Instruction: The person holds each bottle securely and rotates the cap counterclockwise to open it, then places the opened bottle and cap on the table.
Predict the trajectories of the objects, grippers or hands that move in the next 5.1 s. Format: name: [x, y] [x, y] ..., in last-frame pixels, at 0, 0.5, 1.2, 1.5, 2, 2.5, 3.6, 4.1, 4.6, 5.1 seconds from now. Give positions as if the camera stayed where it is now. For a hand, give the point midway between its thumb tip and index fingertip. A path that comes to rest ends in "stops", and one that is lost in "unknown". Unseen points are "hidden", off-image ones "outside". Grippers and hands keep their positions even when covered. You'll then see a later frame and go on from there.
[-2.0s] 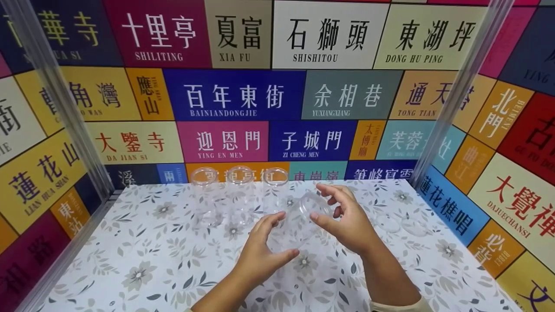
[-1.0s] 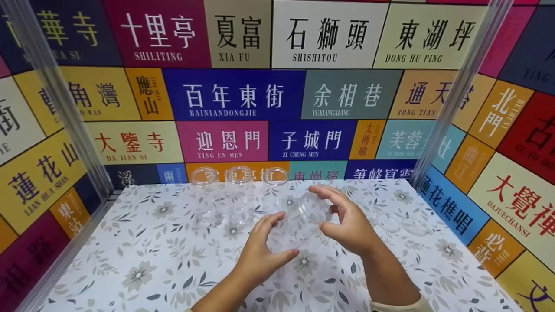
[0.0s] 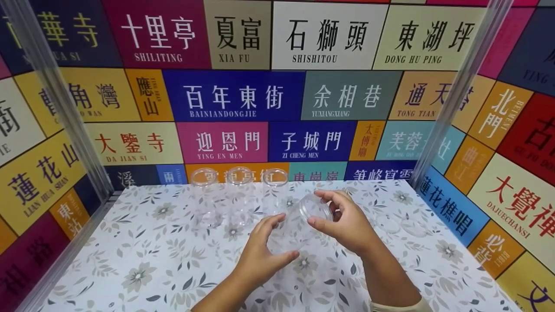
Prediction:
clear plastic bottle: [294, 230] [293, 230] [294, 229] [293, 230] [295, 231] [295, 232] [298, 218] [310, 208] [312, 204] [312, 203]
clear plastic screw cap: [316, 208] [315, 208] [315, 208] [315, 208] [317, 210] [318, 211] [353, 208] [375, 221] [388, 233] [397, 240]
left hand: [298, 228] [297, 228] [298, 228] [298, 229] [298, 229] [299, 230] [303, 219] [315, 208] [317, 201] [316, 200]
right hand: [316, 202] [320, 203] [318, 198] [316, 202] [317, 205] [320, 207] [351, 202] [371, 213] [387, 223] [398, 233]

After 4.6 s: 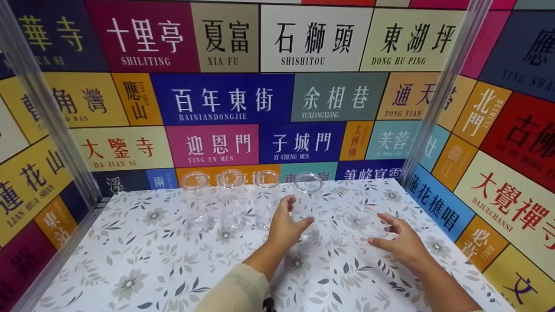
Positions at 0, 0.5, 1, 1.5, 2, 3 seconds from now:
clear plastic screw cap: [379, 231] [388, 238] [393, 240] [392, 242] [390, 242] hidden
left hand: [309, 202] [308, 200] [308, 199] [307, 198] [304, 201] [297, 214]
right hand: [378, 221] [388, 231] [395, 236] [396, 240] [395, 237] [361, 217]

